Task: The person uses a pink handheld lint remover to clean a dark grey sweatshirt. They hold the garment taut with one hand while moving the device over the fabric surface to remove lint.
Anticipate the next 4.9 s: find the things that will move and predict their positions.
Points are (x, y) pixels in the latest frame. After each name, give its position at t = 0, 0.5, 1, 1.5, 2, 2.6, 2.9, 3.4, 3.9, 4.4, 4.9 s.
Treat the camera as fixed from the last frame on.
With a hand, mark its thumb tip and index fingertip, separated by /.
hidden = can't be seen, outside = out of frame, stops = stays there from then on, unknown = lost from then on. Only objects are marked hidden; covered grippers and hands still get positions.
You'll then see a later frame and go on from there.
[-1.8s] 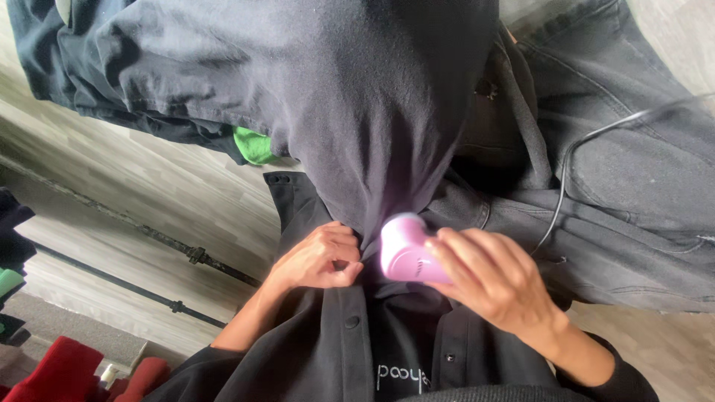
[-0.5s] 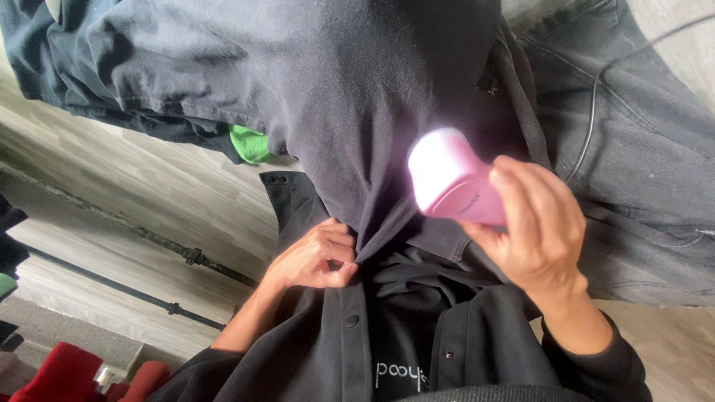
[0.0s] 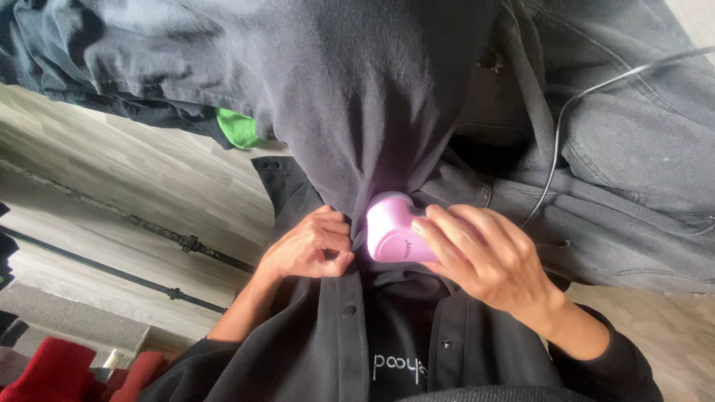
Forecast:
pink lint remover: (400, 234) (442, 179) (428, 192) (417, 208) (419, 232) (461, 183) (502, 127) (420, 67) (407, 35) (356, 137) (396, 135)
dark grey sweatshirt with green print: (346, 78) (347, 98) (348, 97) (352, 85) (324, 4) outside outside (295, 31) (308, 25) (280, 23) (336, 35)
left hand: (355, 253)/(336, 260) (355, 253)/(332, 259) (355, 253)/(334, 260) (370, 272)/(344, 271) (461, 101)/(467, 105) (549, 32)/outside (417, 211)/(386, 186) (396, 257)/(409, 251) (395, 246)/(401, 242) (331, 207)/(335, 202) (287, 148)/(296, 142)
right hand: (415, 258)/(423, 220) (441, 211)/(488, 166) (431, 218)/(470, 174) (427, 229)/(451, 193) (442, 244)/(441, 218) (470, 217)/(502, 170) (499, 169)/(566, 99) (423, 131)/(480, 16) (412, 101)/outside (378, 175)/(396, 110) (408, 173)/(434, 109)

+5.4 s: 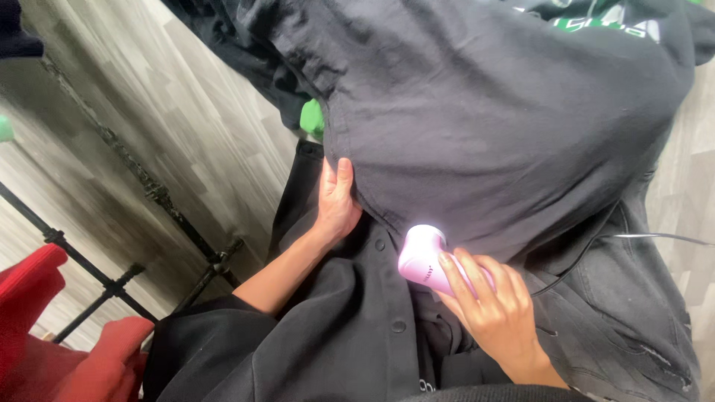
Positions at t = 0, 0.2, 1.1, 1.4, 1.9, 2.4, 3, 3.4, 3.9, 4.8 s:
pink lint remover: (429, 262) (431, 260) (398, 210) (503, 206) (462, 264) (465, 272) (598, 298) (669, 308) (672, 305) (668, 287)
dark grey sweatshirt with green print: (480, 112) (479, 114) (472, 110) (468, 121) (474, 138) (498, 137) (469, 108) (554, 91) (503, 92) (578, 108)
left hand: (343, 161)/(343, 138) (342, 162)/(344, 140) (344, 165)/(349, 142) (341, 163)/(345, 144) (338, 162)/(340, 138) (366, 176)/(368, 153) (278, 133)/(272, 109) (484, 212)/(484, 193) (382, 274)/(379, 285) (501, 269)/(534, 255)
right hand: (437, 282)/(448, 258) (439, 280)/(452, 253) (399, 231)/(422, 199) (485, 232)/(544, 213) (461, 290)/(494, 266) (471, 297)/(495, 274) (585, 328)/(643, 313) (649, 338)/(713, 325) (653, 332)/(710, 318) (654, 313)/(706, 302)

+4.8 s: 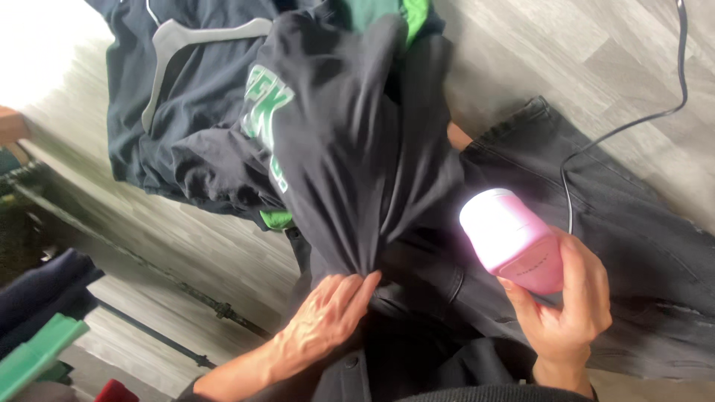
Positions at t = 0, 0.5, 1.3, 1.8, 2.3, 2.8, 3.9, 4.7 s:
pink lint remover: (512, 242) (534, 234) (559, 248) (539, 246) (392, 221) (394, 214) (373, 237) (343, 236)
dark grey sweatshirt with green print: (341, 145) (349, 130) (356, 159) (326, 155) (307, 155) (310, 151) (339, 144) (341, 142)
left hand: (361, 290)/(374, 269) (412, 225)/(421, 217) (209, 125)/(227, 130) (284, 215)/(289, 204) (349, 265)/(349, 265) (319, 249)/(336, 245) (327, 247)/(320, 245) (348, 253)/(334, 238)
right hand: (505, 276)/(563, 240) (525, 271)/(584, 237) (539, 291)/(616, 259) (518, 288)/(598, 249) (398, 252)/(424, 212) (393, 248)/(425, 207) (374, 269)/(398, 233) (345, 265)/(366, 229)

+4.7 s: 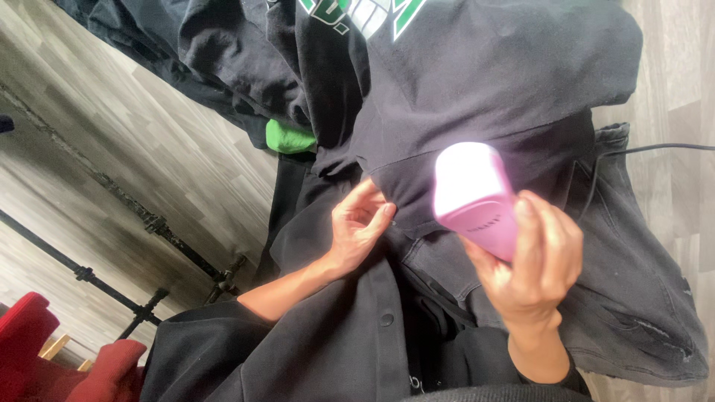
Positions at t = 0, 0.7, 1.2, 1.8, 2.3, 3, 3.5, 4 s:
pink lint remover: (476, 200) (507, 200) (451, 229) (515, 233) (492, 234) (482, 231) (580, 235) (531, 227)
dark grey sweatshirt with green print: (441, 84) (445, 85) (445, 91) (439, 96) (430, 102) (427, 94) (409, 46) hidden
left hand: (392, 210)/(380, 189) (402, 225)/(366, 165) (400, 224)/(355, 161) (391, 223)/(351, 161) (382, 224)/(340, 164) (381, 214)/(329, 146) (355, 176)/(359, 178) unknown
right hand: (461, 232)/(524, 204) (485, 230)/(561, 204) (446, 259)/(489, 227) (486, 259)/(558, 231) (473, 266)/(530, 229) (475, 258)/(513, 223) (531, 271)/(617, 232) (511, 244)/(583, 205)

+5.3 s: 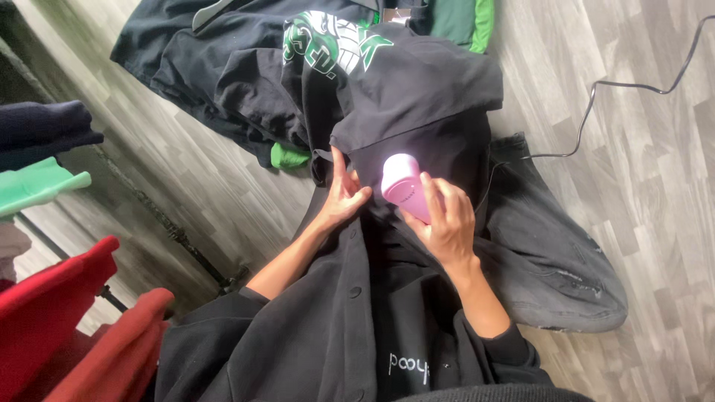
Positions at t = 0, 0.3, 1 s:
pink lint remover: (407, 186) (471, 152) (452, 173)
dark grey sweatshirt with green print: (380, 100) (374, 99) (394, 98)
left hand: (370, 187)/(331, 145) (365, 193)/(323, 153) (490, 100)/(510, 65)
right hand: (402, 205)/(425, 175) (456, 174)/(497, 140) (444, 190)/(480, 164)

